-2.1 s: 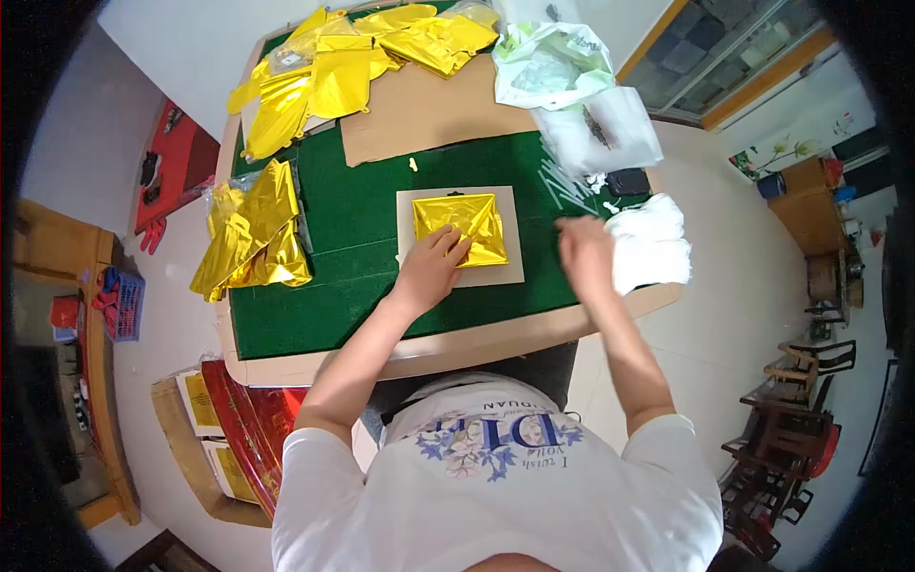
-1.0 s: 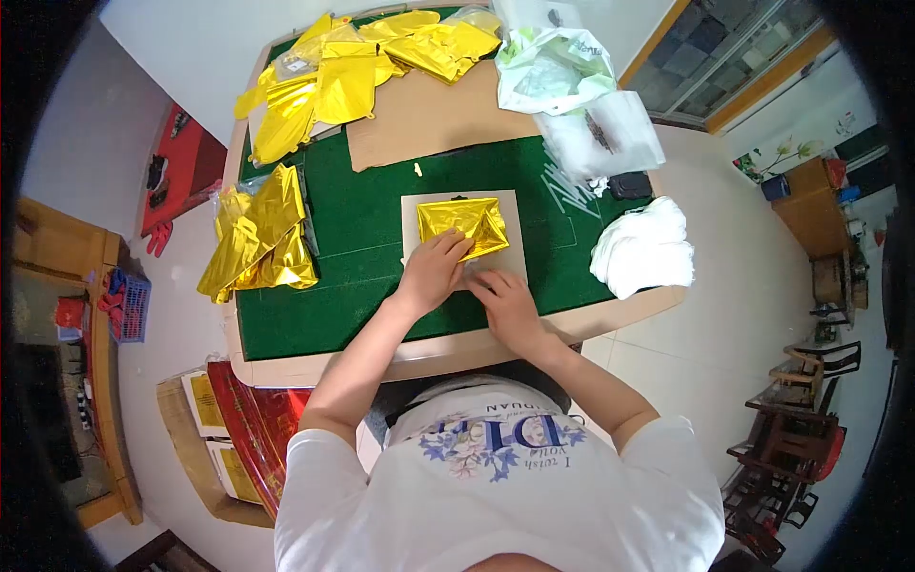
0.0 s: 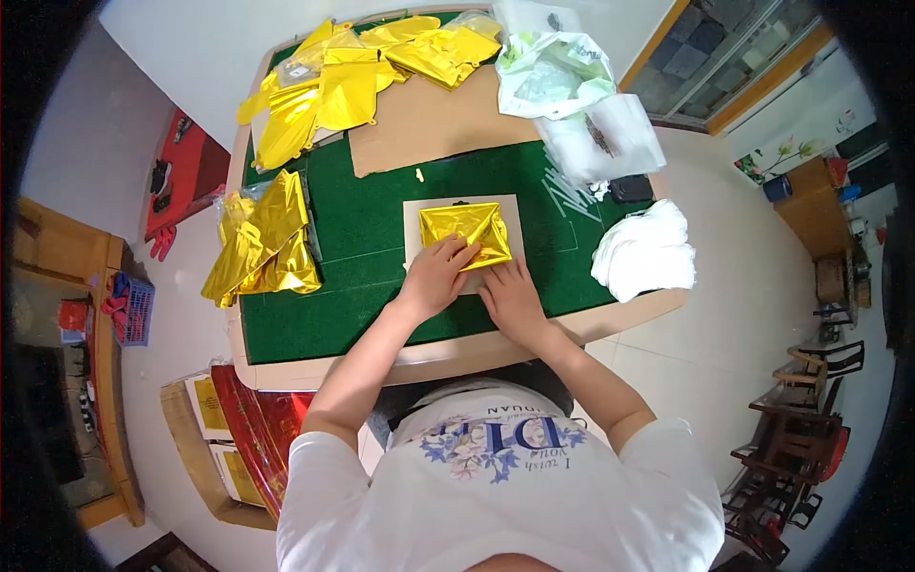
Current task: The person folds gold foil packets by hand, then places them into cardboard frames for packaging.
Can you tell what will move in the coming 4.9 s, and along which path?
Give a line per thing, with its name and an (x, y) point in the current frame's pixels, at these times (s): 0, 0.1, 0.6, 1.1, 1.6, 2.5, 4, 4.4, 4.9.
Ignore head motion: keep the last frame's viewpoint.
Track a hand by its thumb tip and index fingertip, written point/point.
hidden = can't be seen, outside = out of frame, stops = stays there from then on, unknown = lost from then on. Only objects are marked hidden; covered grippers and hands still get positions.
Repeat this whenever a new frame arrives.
left hand: (465, 273)/(474, 245) (469, 277)/(476, 248) (477, 287)/(479, 255) (461, 258)/(464, 236) (459, 257)/(463, 238) (457, 261)/(462, 238) stops
right hand: (485, 290)/(482, 269) (500, 289)/(492, 274) (489, 239)/(482, 219) (510, 278)/(508, 270) (474, 281)/(479, 276) (475, 272)/(479, 265) (470, 258)/(478, 252) (485, 281)/(491, 273) (472, 267)/(468, 258)

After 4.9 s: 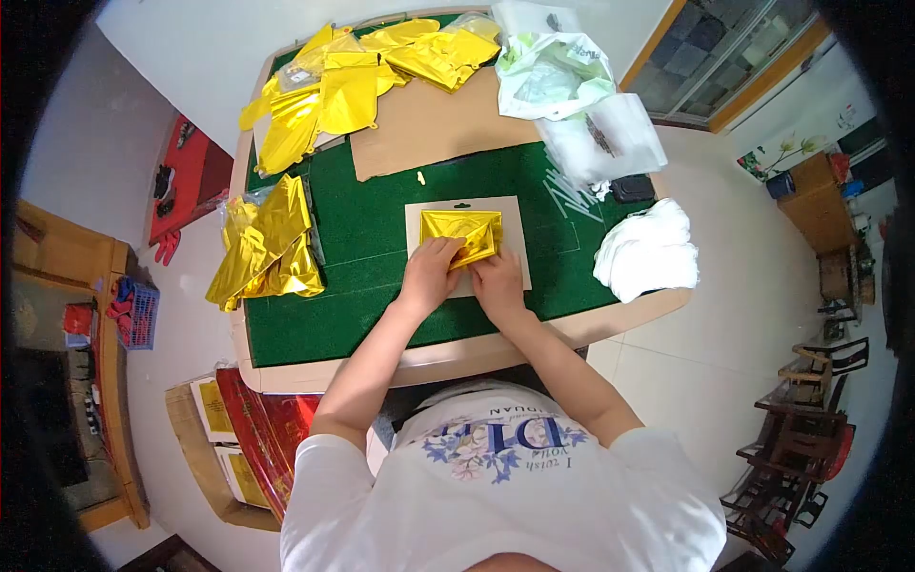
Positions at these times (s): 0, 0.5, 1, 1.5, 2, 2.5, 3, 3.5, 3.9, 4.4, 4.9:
left hand: (455, 266)/(462, 243) (456, 274)/(466, 246) (456, 270)/(464, 246) (457, 269)/(464, 244) (457, 269)/(465, 245) (455, 270)/(466, 246) (457, 269)/(466, 245) (457, 269)/(465, 246) (455, 270)/(465, 246) (455, 270)/(466, 245) (475, 280)/(484, 248)
right hand: (474, 269)/(470, 261) (514, 285)/(507, 263) (529, 286)/(511, 264) (525, 284)/(506, 259) (511, 291)/(485, 266) (515, 281)/(502, 256) (525, 286)/(501, 262) (529, 276)/(502, 262) (519, 254)/(505, 244) (509, 265)/(505, 258) (505, 276)/(504, 274)

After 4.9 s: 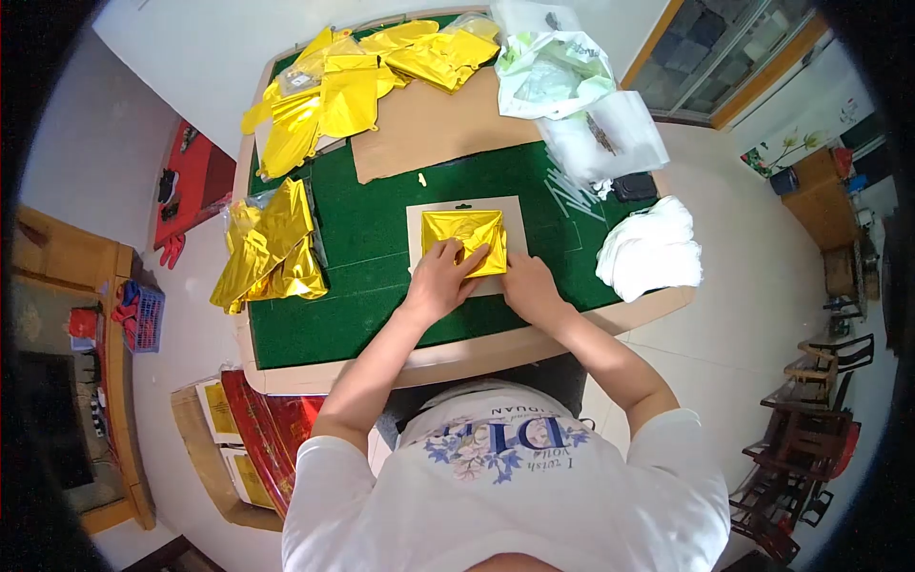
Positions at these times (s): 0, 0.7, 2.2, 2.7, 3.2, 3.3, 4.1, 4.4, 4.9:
left hand: (476, 281)/(485, 249) (471, 278)/(470, 251) (430, 222)/(416, 204) (423, 221)/(415, 208) (422, 216)/(423, 216) (425, 217)/(425, 216) (428, 222)/(423, 213) (429, 225)/(427, 218) (431, 222)/(431, 228)
right hand: (507, 277)/(506, 274) (486, 241)/(481, 212) (467, 241)/(465, 215) (460, 243)/(463, 214) stops

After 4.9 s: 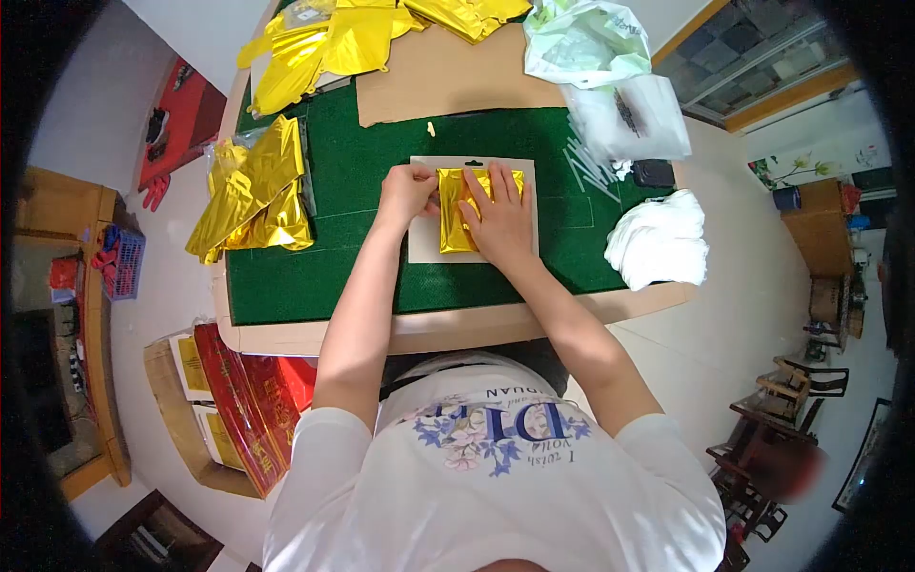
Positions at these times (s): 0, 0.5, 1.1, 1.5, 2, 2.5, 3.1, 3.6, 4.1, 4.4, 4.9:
left hand: (436, 176)/(435, 183) (438, 173)/(438, 185) (431, 170)/(429, 178) (433, 177)/(430, 185) (432, 194)/(433, 200) (438, 193)/(431, 194) (435, 196)/(434, 187) (454, 211)/(443, 177) (474, 211)/(461, 173) stops

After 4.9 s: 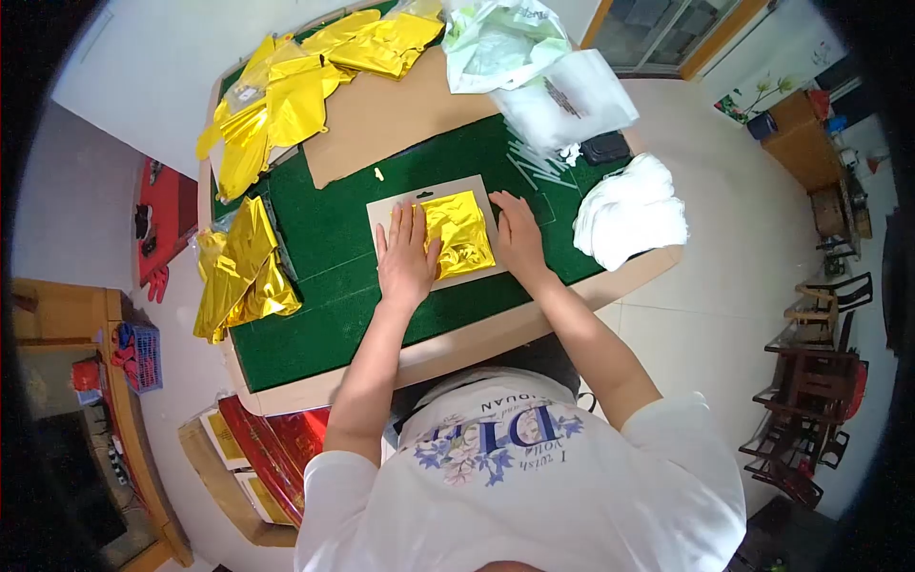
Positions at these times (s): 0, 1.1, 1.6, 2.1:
left hand: (431, 239)/(415, 208) (339, 266)/(336, 262) (467, 235)/(460, 202) (469, 236)/(463, 200)
right hand: (503, 215)/(494, 198) (505, 213)/(495, 200) (509, 237)/(490, 215) (497, 240)/(481, 225)

